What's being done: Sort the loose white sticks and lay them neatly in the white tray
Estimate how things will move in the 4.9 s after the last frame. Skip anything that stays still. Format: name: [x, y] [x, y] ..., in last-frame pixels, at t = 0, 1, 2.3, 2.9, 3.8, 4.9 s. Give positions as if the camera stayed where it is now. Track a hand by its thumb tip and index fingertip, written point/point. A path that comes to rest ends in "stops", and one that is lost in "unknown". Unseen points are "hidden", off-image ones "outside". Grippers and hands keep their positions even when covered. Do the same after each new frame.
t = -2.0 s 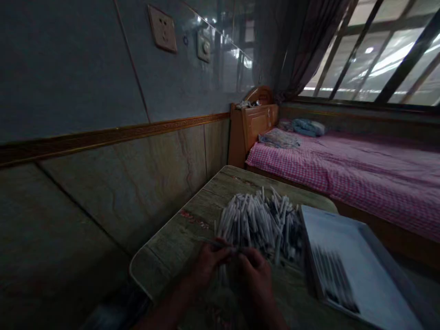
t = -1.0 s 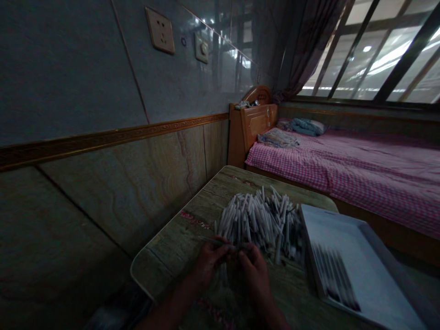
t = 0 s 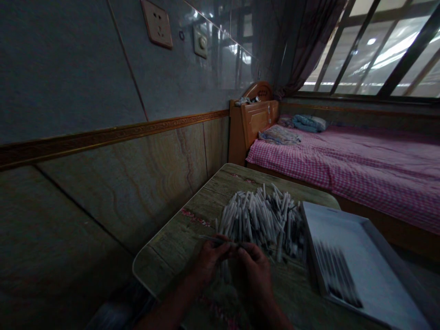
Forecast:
white pen-like stick: [223, 243] [224, 241] [224, 241] [225, 243] [225, 242] [215, 231]
left hand: [230, 245]/[227, 241] [231, 244]/[226, 240] [232, 243]/[228, 239] [235, 245]/[230, 244] [240, 249]/[236, 249] [219, 231]/[218, 230]
right hand: [239, 249]/[239, 249] [241, 247]/[240, 245] [241, 248]/[241, 248] [243, 249]/[240, 251] [247, 256]/[242, 254] [255, 241]/[256, 254]

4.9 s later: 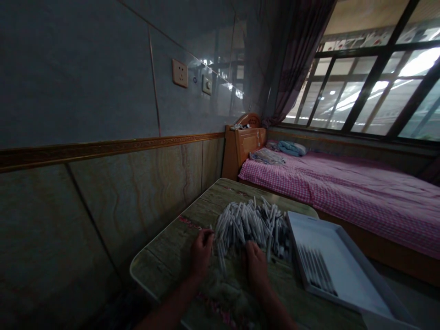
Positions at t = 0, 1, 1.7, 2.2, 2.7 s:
left hand: [214, 234]/[213, 234] [209, 240]/[209, 232] [216, 238]/[219, 231] [227, 248]/[226, 239] [229, 247]/[228, 240]
right hand: [246, 242]/[247, 255] [261, 251]/[257, 261] stops

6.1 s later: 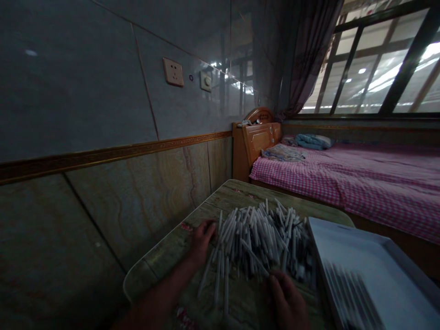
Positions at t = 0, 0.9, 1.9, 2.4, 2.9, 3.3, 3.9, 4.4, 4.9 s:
white pen-like stick: hidden [251, 260] [248, 267] [300, 278] [353, 290] [370, 306] stops
white stick with dark tip: hidden hidden hidden hidden hidden hidden hidden [235, 251] [220, 231]
left hand: [215, 224]/[216, 223] [234, 245]/[234, 243] [234, 251]/[236, 244] [213, 223]/[212, 218] [218, 228]/[219, 222] [219, 229]/[222, 224] [220, 230]/[224, 226] [236, 250]/[241, 250] [223, 227]/[227, 233]

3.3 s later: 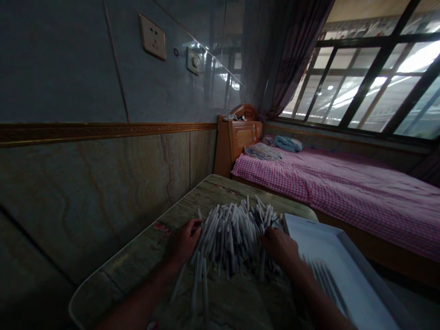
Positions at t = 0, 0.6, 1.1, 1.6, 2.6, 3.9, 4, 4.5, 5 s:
white stick with dark tip: hidden hidden [216, 251] [201, 231] [203, 229] [221, 263] [222, 262] [210, 238] [213, 243]
left hand: [199, 228]/[202, 222] [200, 229]/[205, 224] [218, 250]/[222, 249] [205, 227]/[208, 232] [202, 224]/[205, 229] [221, 252]/[221, 254] [222, 255]/[222, 258] [212, 236]/[210, 235] [216, 242]/[213, 239]
right hand: [265, 237]/[267, 239] [273, 245]/[272, 255] [234, 277]/[232, 285] [257, 274]/[254, 274] [245, 276]/[239, 278] [233, 295]/[232, 279] [232, 297]/[232, 282] [253, 268]/[252, 264] [254, 271]/[248, 263]

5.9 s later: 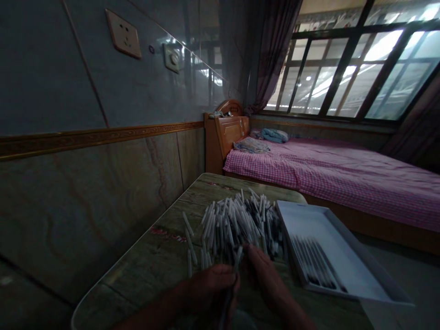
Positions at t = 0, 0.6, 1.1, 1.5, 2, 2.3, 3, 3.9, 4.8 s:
white stick with dark tip: [232, 278] [231, 280] [231, 274] [225, 259] [217, 240] [218, 240] [218, 241] stops
left hand: [236, 272]/[237, 289] [236, 268]/[235, 288] [233, 263]/[234, 282] [225, 249]/[227, 250] [221, 241]/[218, 237] [222, 241]/[219, 238] [224, 243]/[219, 239] [227, 245]/[221, 242] [227, 245]/[222, 244]

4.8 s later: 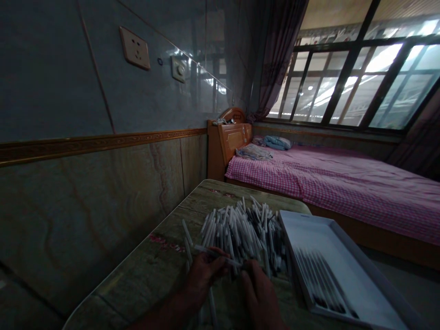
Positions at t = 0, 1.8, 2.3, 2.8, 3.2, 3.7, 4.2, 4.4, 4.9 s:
white stick with dark tip: [219, 257] [219, 259] [228, 261] [348, 270] [341, 283] [345, 288] stops
left hand: [226, 257]/[221, 256] [229, 260]/[224, 260] [231, 266]/[226, 256] [185, 226]/[186, 221] [189, 228]/[190, 222] [189, 229]/[194, 222] [203, 237]/[205, 229] [210, 244]/[209, 233] [202, 243]/[204, 234]
right hand: [245, 272]/[240, 277] [238, 267]/[238, 284] [252, 291]/[248, 292] [366, 286]/[366, 296] [355, 298]/[366, 317] outside/[217, 298] [241, 311]/[223, 290] [252, 308]/[235, 287] [254, 292]/[245, 279]

